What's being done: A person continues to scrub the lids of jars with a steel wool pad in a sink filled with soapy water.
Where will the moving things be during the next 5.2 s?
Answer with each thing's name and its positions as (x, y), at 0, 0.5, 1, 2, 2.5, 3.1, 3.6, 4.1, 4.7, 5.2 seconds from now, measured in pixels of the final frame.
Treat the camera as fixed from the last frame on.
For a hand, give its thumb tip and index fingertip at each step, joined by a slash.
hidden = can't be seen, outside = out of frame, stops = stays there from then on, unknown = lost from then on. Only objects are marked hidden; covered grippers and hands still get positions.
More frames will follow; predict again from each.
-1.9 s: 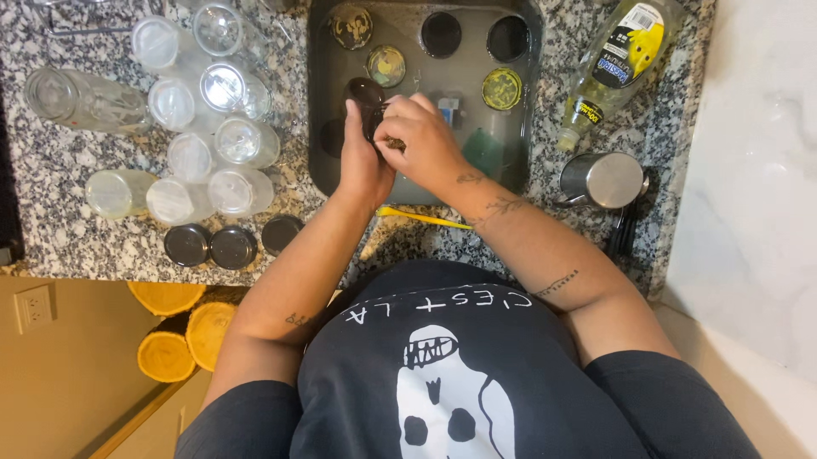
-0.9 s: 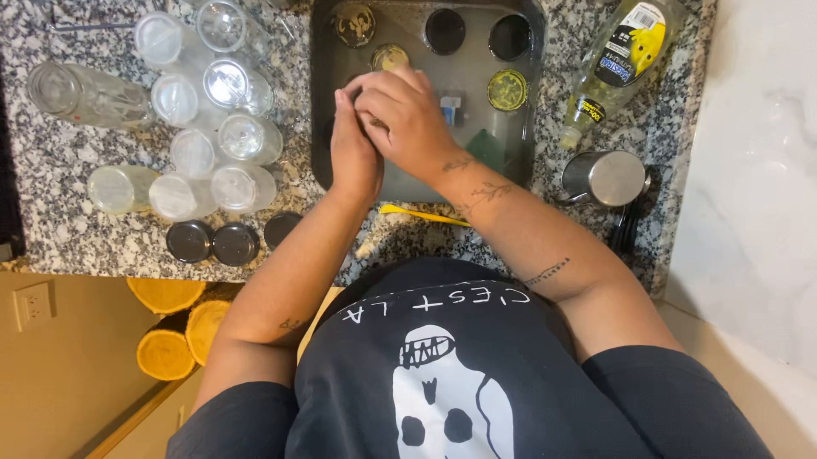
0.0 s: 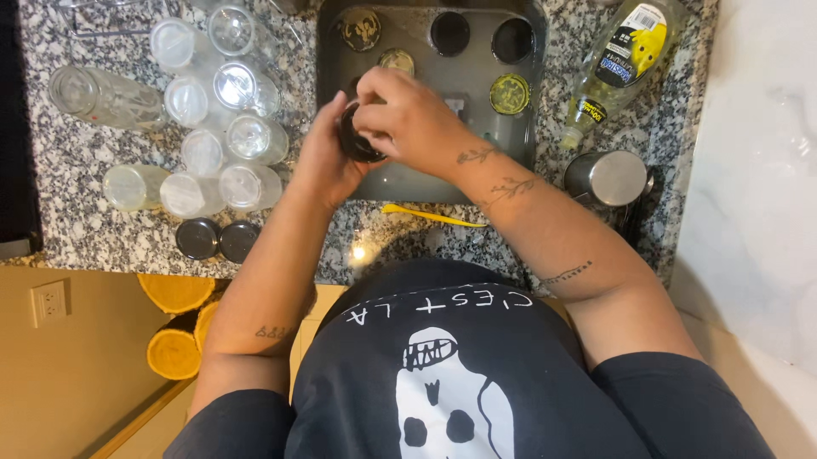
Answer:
black jar lid: (360, 133) (361, 135) (363, 127) (349, 120) (356, 129) (358, 131) (356, 126) (363, 127) (390, 115) (409, 106)
steel wool pad: hidden (375, 125) (375, 109) (367, 126) (373, 123) hidden hidden hidden (473, 115) (460, 110)
left hand: (344, 97)/(377, 103) (338, 123)/(368, 106) (336, 115)/(354, 82) (322, 104)/(354, 78) (325, 111)/(355, 85) (333, 111)/(366, 87) (332, 107)/(364, 83) (332, 109)/(362, 83) (439, 132)/(418, 145) (427, 69)/(430, 88)
right hand: (366, 124)/(368, 125) (366, 118)/(367, 124) (365, 100)/(370, 106) (350, 116)/(355, 129) (361, 118)/(365, 124) (367, 120)/(365, 130) (366, 129)/(362, 134) (366, 129)/(366, 130) (458, 100)/(458, 99) (442, 106)/(445, 104)

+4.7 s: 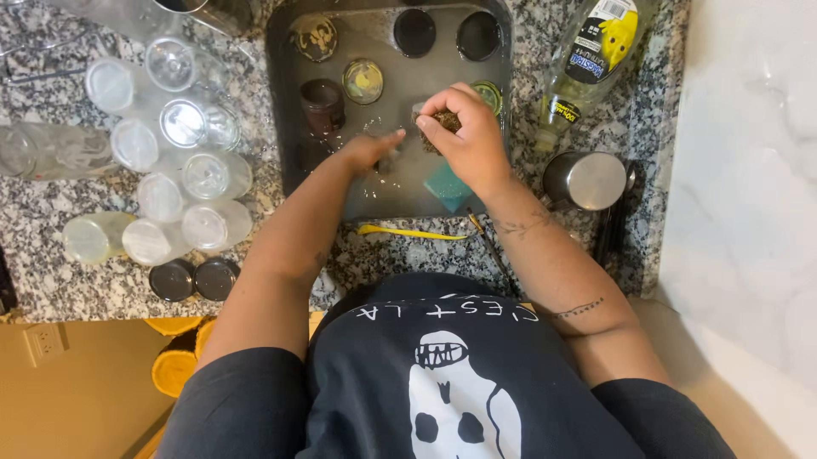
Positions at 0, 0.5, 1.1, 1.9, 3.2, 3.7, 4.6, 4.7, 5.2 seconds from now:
black jar lid: (354, 135) (375, 122) (352, 123) (358, 130) (353, 138) (367, 136) (369, 135) (366, 129) (359, 145)
steel wool pad: (440, 129) (427, 124) (418, 124) (391, 133) (383, 130) (399, 123) (396, 133) (392, 134) (369, 147)
left hand: (413, 138)/(394, 151) (388, 83)/(395, 99) (311, 97)/(352, 86) (335, 106)/(363, 88) (334, 138)/(348, 102) (353, 142)/(363, 101) (364, 134)/(360, 93) (353, 122)/(360, 84) (336, 119)/(374, 115)
right hand: (423, 115)/(423, 114) (408, 121)/(411, 118) (394, 115)/(395, 117) (394, 153)/(376, 109) (391, 125)/(386, 112) (379, 127)/(383, 109) (374, 131)/(375, 120) (377, 133)/(374, 122) (361, 145)/(352, 140)

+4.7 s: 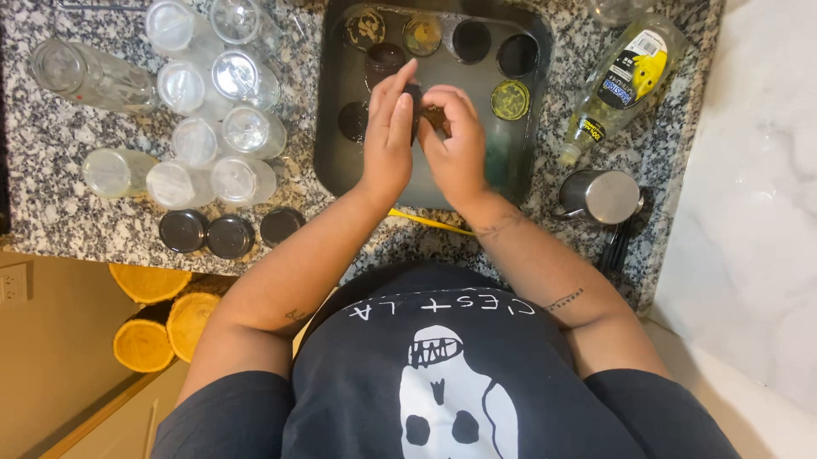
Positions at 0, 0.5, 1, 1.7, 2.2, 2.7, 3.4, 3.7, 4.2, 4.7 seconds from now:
black jar lid: (412, 108) (397, 126) (410, 113) (399, 141) (414, 143) (410, 87) (414, 98) (416, 107) (407, 113) (407, 110)
steel wool pad: (434, 119) (407, 129) (425, 125) (474, 101) (474, 117) (447, 118) (428, 99) (426, 117) (421, 126) (417, 133)
left hand: (403, 98)/(414, 66) (381, 96)/(415, 101) (397, 93)/(419, 92) (412, 115)/(413, 123) (424, 113)/(432, 133) (415, 91)/(422, 71) (405, 67)/(431, 83) (406, 79)/(411, 105) (398, 84)/(412, 101) (392, 108)/(416, 85)
right hand: (420, 115)/(420, 103) (399, 126)/(393, 118) (412, 121)/(414, 110) (467, 113)/(471, 96) (469, 128)/(470, 108) (439, 135)/(445, 101) (418, 114)/(430, 87) (427, 130)/(423, 109) (418, 132)/(411, 123) (408, 122)/(410, 120)

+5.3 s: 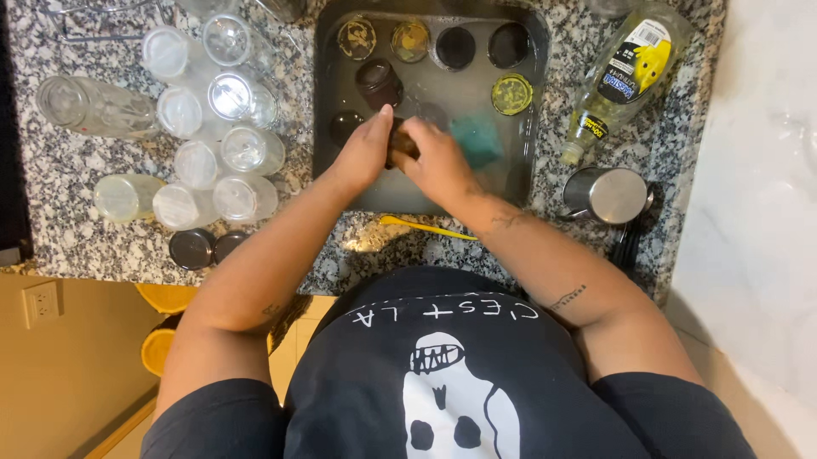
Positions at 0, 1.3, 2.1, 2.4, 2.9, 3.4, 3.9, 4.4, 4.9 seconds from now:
black jar lid: (393, 140) (415, 158) (410, 133) (402, 129) (411, 132) (394, 135) (412, 131) (412, 154) (393, 124)
steel wool pad: (403, 145) (485, 131) (417, 159) (455, 135) (439, 127) (456, 107) (452, 130) (471, 155) (442, 176)
left hand: (392, 108)/(397, 111) (425, 120)/(419, 144) (391, 110)/(420, 112) (382, 103)/(411, 91) (386, 132)/(421, 101) (355, 112)/(404, 102) (427, 138)/(417, 105) (423, 179)/(421, 144) (410, 140)/(401, 100)
right hand: (387, 153)/(401, 135) (488, 132)/(491, 117) (405, 162)/(414, 148) (440, 141)/(448, 119) (438, 134)/(431, 112) (442, 116)/(452, 88) (436, 145)/(443, 116) (461, 170)/(463, 143) (442, 192)/(439, 162)

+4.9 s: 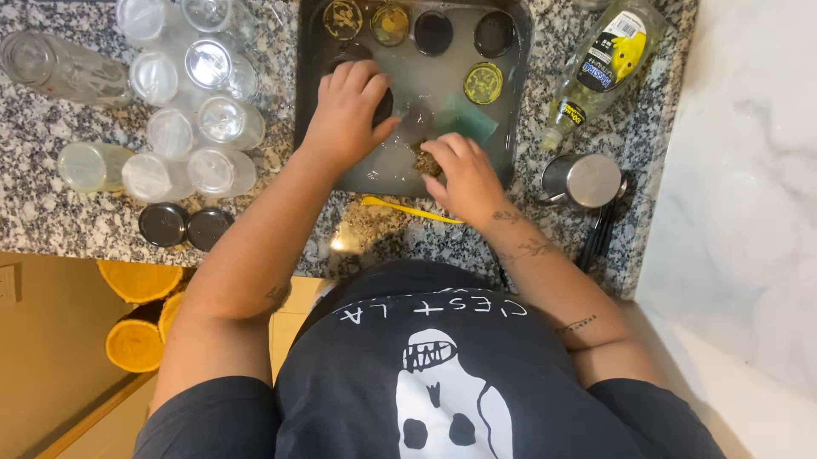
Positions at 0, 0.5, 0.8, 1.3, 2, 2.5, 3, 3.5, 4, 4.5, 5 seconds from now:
black jar lid: (379, 106) (379, 130) (377, 133) (358, 132) (363, 129) (355, 132) (368, 139) stops
steel wool pad: (426, 159) (502, 216) (496, 222) (479, 214) stops
yellow plastic scraping tool: (411, 210) (411, 210) (411, 210) (411, 210) (398, 206) (418, 164) stops
left hand: (396, 123)/(388, 81) (385, 96)/(388, 109) (380, 103)/(385, 112) (354, 107)/(363, 106) (347, 100)/(373, 106) (335, 100)/(369, 108) (347, 107)/(386, 114) (348, 109)/(385, 109) stops
right hand: (426, 177)/(424, 146) (506, 221)/(500, 195) (505, 232)/(509, 199) (390, 163)/(394, 163) (402, 198)/(405, 188) (425, 179)/(421, 176) (415, 145)/(401, 145) (395, 156)/(393, 149) (387, 141)/(387, 140) stops

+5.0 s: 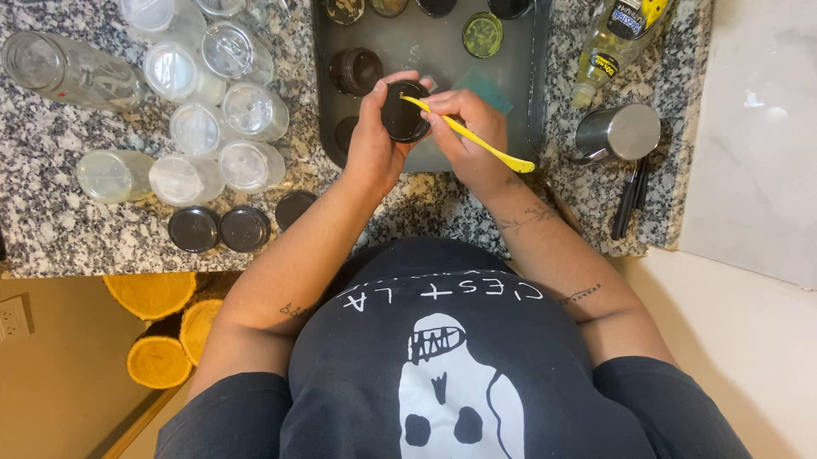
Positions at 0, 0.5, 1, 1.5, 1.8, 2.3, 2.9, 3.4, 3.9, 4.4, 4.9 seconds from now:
black jar lid: (405, 111) (406, 112) (408, 111) (408, 122) (406, 121) (403, 121) (394, 115) (396, 114) (390, 111) (388, 108) (394, 113)
yellow plastic scraping tool: (468, 134) (468, 133) (471, 134) (474, 135) (465, 144) (463, 154) (453, 158) (448, 166) (449, 160) (461, 144) (476, 122)
left hand: (381, 84)/(413, 79) (379, 86)/(412, 81) (378, 79)/(420, 81) (391, 85)/(425, 100) (393, 83)/(423, 103) (387, 87)/(416, 92) (384, 96)/(407, 86) (381, 96)/(410, 85) (369, 93)/(397, 81) (361, 79)/(397, 75) (374, 80)/(412, 85)
right hand: (432, 114)/(430, 112) (428, 113)/(428, 111) (443, 111)/(438, 109) (445, 119)/(436, 119) (440, 122)/(436, 123) (435, 131)/(441, 140) (426, 144)/(427, 144) (427, 140)/(433, 141) (414, 140)/(416, 141) (427, 131)/(415, 127) (426, 131)/(422, 131)

